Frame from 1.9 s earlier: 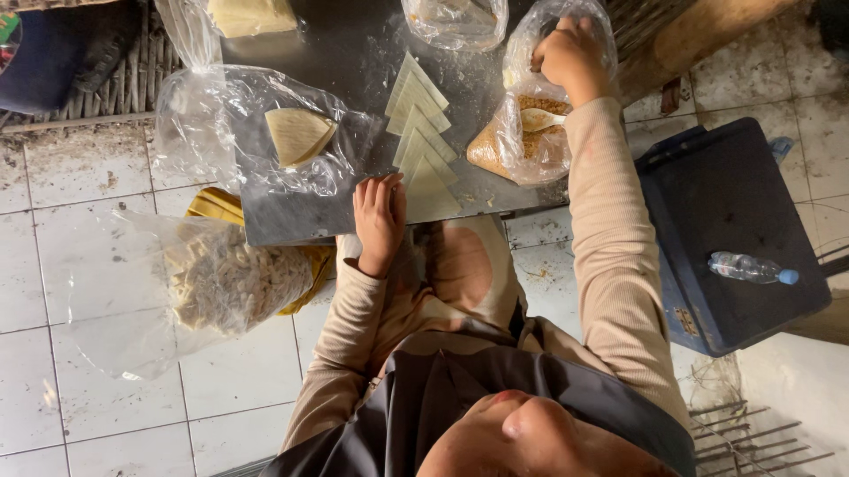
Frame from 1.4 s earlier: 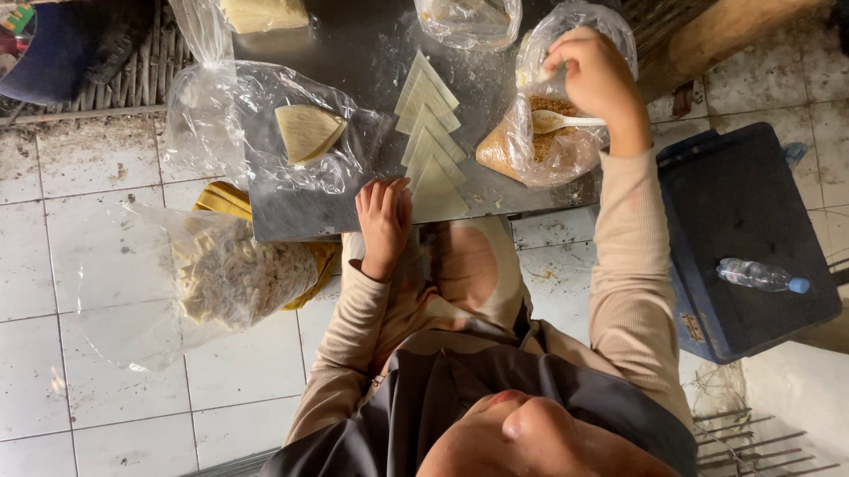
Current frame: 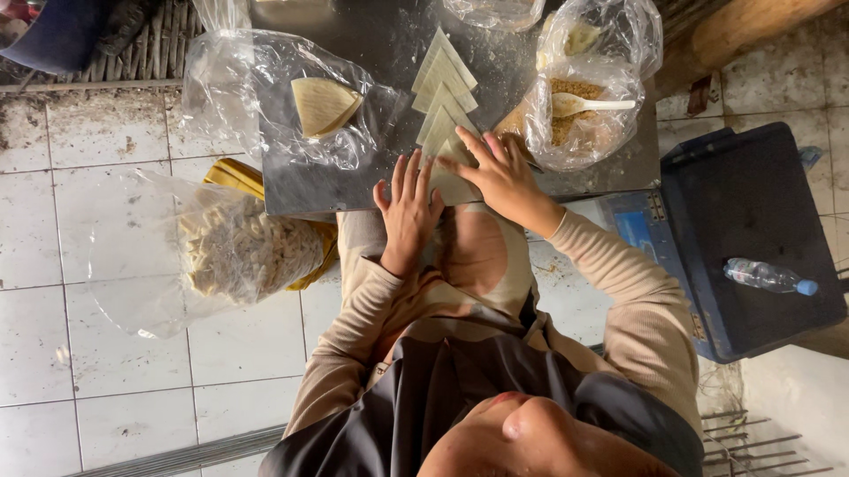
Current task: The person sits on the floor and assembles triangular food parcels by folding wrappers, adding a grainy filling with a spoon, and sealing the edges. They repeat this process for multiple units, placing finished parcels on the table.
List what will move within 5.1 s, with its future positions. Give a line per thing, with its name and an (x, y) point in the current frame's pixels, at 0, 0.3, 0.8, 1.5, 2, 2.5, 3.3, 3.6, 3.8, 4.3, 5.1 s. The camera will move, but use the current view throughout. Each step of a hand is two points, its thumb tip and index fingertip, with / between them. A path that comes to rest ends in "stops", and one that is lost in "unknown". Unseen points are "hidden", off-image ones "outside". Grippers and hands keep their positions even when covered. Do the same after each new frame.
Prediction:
left hand: (433, 191)/(425, 159) (432, 194)/(422, 157) (434, 192)/(422, 156) (435, 190)/(423, 153) (430, 162)/(424, 130) (421, 133)/(431, 112) (437, 119)/(431, 106) (443, 119)/(431, 100) (443, 118)/(437, 97) (438, 108)/(435, 100) (440, 112)/(437, 101)
right hand: (481, 170)/(443, 161) (485, 164)/(439, 150) (480, 177)/(438, 162) (481, 133)/(432, 114) (479, 117)/(428, 93) (475, 88)/(429, 62) (481, 68)/(433, 33) (474, 69)/(432, 35) (481, 67)/(441, 25) (494, 90)/(457, 61) (490, 37)/outside

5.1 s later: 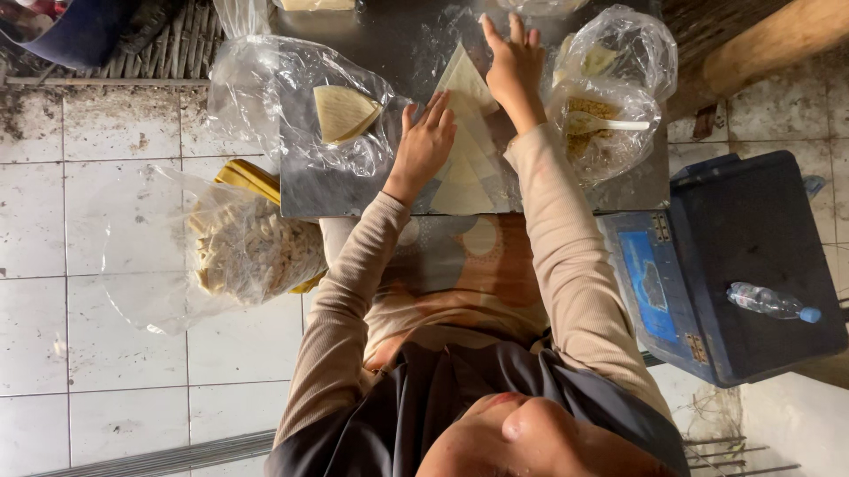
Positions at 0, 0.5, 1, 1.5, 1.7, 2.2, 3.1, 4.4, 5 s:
white plastic spoon: (601, 125) (601, 125) (601, 125) (592, 127) (588, 130) (607, 123) (533, 162) (621, 120) (594, 126)
left hand: (452, 124)/(450, 114) (454, 129)/(451, 118) (452, 127)/(448, 118) (446, 127)/(445, 111) (439, 143)/(441, 127) (434, 214)/(435, 195) (430, 200)/(435, 195) (450, 204)/(450, 187) (449, 210)/(452, 195)
right hand: (505, 55)/(480, 3) (483, 52)/(460, 14) (491, 72)/(489, 35) (617, 121)/(616, 121) (610, 127)/(613, 129) (632, 131)/(632, 138) (562, 163)/(558, 161) (650, 131)/(643, 131) (484, 209)/(491, 198)

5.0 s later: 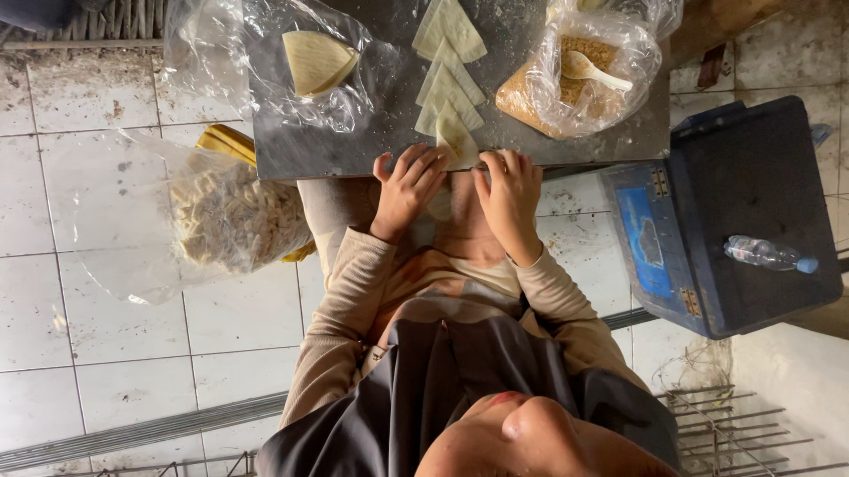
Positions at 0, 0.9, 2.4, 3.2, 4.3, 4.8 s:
triangular pastry wrapper: (455, 143) (449, 125) (450, 123) (447, 121) hidden hidden
left hand: (440, 171)/(442, 155) (440, 142)/(439, 137) (442, 141)/(447, 129) (445, 134)/(448, 123) (441, 132)/(444, 102) (442, 133)/(445, 99)
right hand: (476, 168)/(484, 157) (453, 142)/(454, 135) (455, 134)/(452, 129) (457, 129)/(459, 124) (459, 117)/(455, 109) (458, 113)/(460, 93)

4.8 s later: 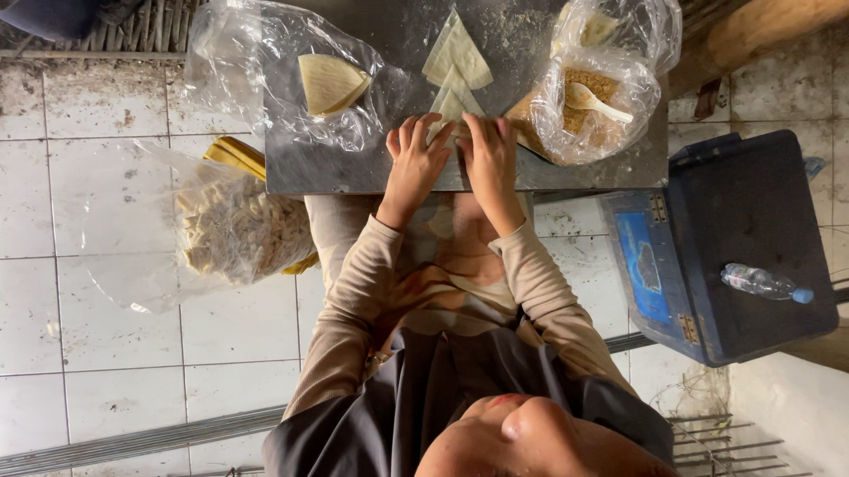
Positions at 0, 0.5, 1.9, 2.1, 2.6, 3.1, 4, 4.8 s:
white plastic spoon: (596, 103) (596, 103) (617, 93) (597, 107) (584, 113) (575, 130) (485, 164) (593, 107)
triangular pastry wrapper: (454, 103) (454, 103) (454, 103) (454, 103) (473, 127) (472, 152) (460, 156) (464, 153)
left hand: (446, 153)/(450, 121) (445, 155)/(443, 150) (232, 174)/(209, 165) (395, 177)/(397, 159) (441, 152)/(441, 145) (439, 183)/(443, 175) (438, 183)/(444, 176) (451, 189)/(454, 172)
right hand: (463, 135)/(466, 116) (467, 128)/(462, 114) (641, 119)/(642, 100) (622, 118)/(618, 111) (619, 125)/(608, 117) (612, 148)/(600, 143) (518, 181)/(511, 171) (551, 151)/(561, 144)

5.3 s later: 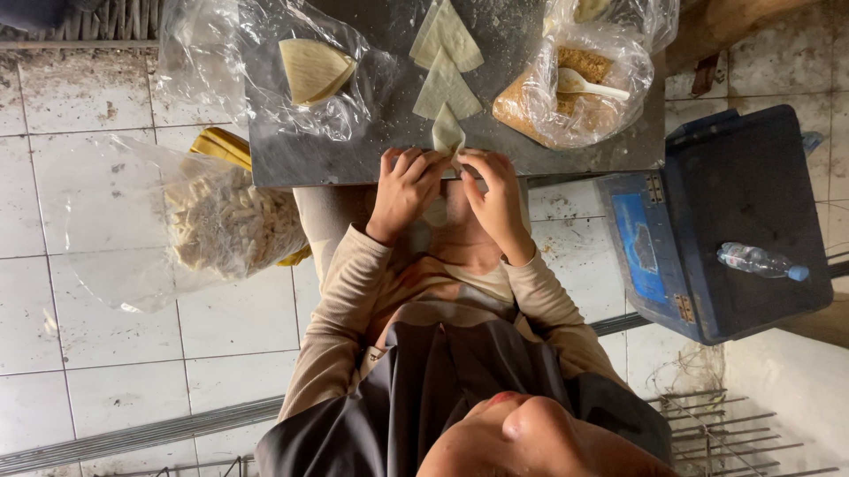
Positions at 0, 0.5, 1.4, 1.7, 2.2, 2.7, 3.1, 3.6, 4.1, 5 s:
left hand: (438, 177)/(446, 157) (442, 152)/(442, 147) (439, 147)/(441, 142) (436, 151)/(440, 145) (437, 146)/(440, 127) (435, 144)/(439, 122) (437, 139)/(438, 117) (438, 139)/(436, 111) (435, 135)/(433, 106) (438, 105)/(432, 96)
right hand: (464, 173)/(461, 157) (453, 151)/(453, 147) (450, 148)/(453, 140) (449, 150)/(450, 135) (458, 140)/(456, 132) (452, 133)/(447, 122) (455, 125)/(448, 106) (451, 121)/(448, 112) (453, 116)/(445, 98) (465, 118)/(465, 94)

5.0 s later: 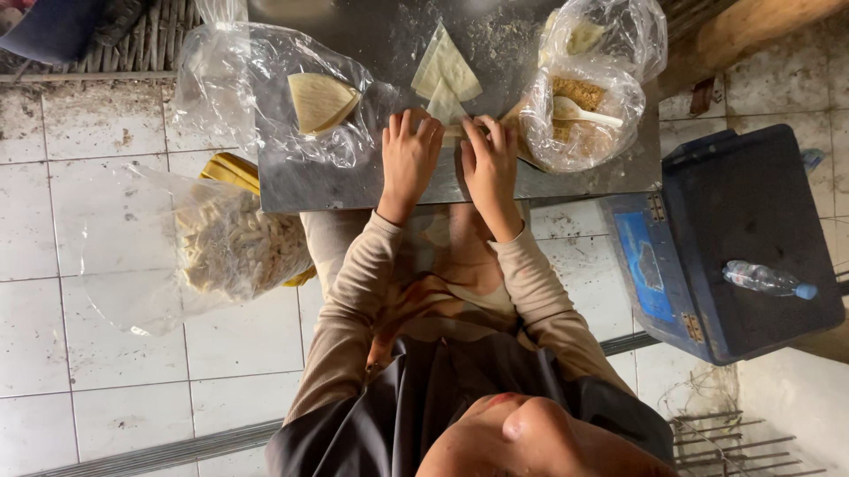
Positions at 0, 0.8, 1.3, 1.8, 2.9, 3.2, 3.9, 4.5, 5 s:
white plastic spoon: (582, 114) (582, 114) (589, 99) (598, 114) (470, 176) (546, 139) (580, 112) stops
triangular pastry wrapper: (450, 125) (287, 169) hidden hidden hidden hidden hidden hidden hidden
triangular pastry wrapper: (444, 102) (444, 102) (444, 102) (452, 124) (446, 169) (444, 170) (449, 164) (442, 159) (443, 155)
left hand: (440, 129)/(434, 121) (284, 175)/(279, 173) (153, 243)/(137, 241) (429, 151)/(433, 131) (419, 186)/(411, 169) (417, 193)/(411, 172) (445, 190)/(435, 169) (436, 193)/(438, 179) (438, 181)/(438, 174)
right hand: (466, 141)/(465, 119) (603, 128)/(624, 108) (609, 109)/(608, 105) (629, 128)/(625, 127) (489, 199)/(484, 188) (568, 163)/(566, 157) (473, 191)/(477, 179) (455, 191)/(459, 165) (451, 190)/(449, 173)

